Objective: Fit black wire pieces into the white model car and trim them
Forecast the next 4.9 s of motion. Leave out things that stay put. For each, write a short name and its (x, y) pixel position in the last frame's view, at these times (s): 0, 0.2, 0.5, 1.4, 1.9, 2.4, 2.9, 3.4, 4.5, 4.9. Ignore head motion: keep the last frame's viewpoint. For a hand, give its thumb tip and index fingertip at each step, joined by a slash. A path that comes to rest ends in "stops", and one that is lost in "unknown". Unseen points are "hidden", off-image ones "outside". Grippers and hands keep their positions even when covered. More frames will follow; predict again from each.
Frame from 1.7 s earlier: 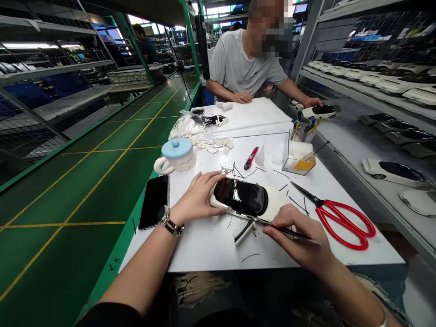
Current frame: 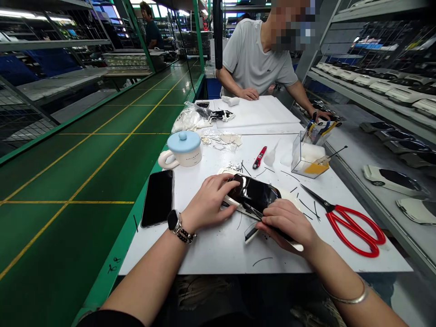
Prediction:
metal tweezers: (274, 229) (276, 221) (276, 205) (280, 222) (272, 194) (276, 195) (280, 195) (284, 195) (254, 157) (251, 157)
left hand: (235, 205)/(241, 185) (235, 204)/(241, 185) (235, 204)/(241, 185) (239, 202)/(245, 187) (239, 201)/(244, 186) (236, 201)/(237, 187) (240, 203)/(245, 188) (235, 197)/(241, 192) (246, 212)/(247, 216) (247, 214)/(247, 217)
right hand: (261, 224)/(264, 226) (260, 219)/(264, 221) (262, 206)/(271, 212) (275, 207)/(281, 223) (268, 194)/(270, 194) unknown

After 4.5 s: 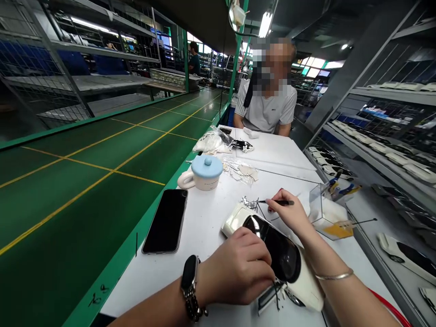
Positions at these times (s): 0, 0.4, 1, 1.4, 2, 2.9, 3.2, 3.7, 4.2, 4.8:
metal tweezers: (277, 202) (273, 200) (273, 198) (272, 197) (276, 192) (262, 194) stops
right hand: (267, 201)/(273, 203) (264, 199)/(272, 200) (264, 197)/(271, 200) (263, 196)/(269, 198) (269, 192)/(274, 194) (260, 195)/(262, 193) stops

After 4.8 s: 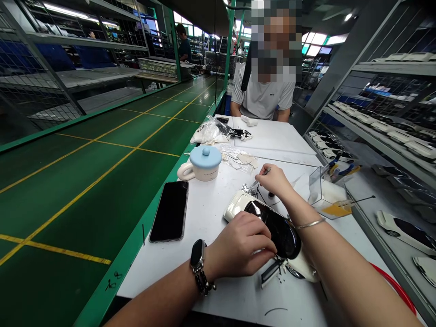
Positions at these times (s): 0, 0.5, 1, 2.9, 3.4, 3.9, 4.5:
metal tweezers: (259, 178) (261, 177) (322, 222) hidden (355, 312) (350, 294) (350, 277)
left hand: (277, 249)/(275, 252) (277, 249)/(275, 252) (275, 241)/(278, 245) (276, 248)/(282, 253) (277, 246)/(277, 250) (277, 246)/(281, 243) (271, 240)/(277, 238)
right hand: (259, 179)/(260, 177) (261, 177)/(262, 175) (319, 216)/(327, 222) unknown

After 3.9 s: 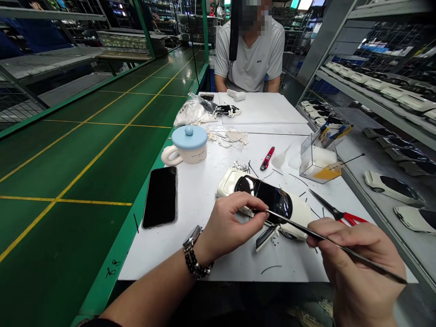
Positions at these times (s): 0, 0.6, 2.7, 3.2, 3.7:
metal tweezers: (334, 245) (334, 230) hidden hidden (340, 232)
red-handled scissors: (346, 219) (346, 219) hidden hidden (332, 253)
left hand: (265, 214)/(269, 210) (260, 209)/(266, 207) (248, 229)/(257, 232) stops
right hand: (318, 242)/(338, 247) (318, 230)/(337, 232) unknown

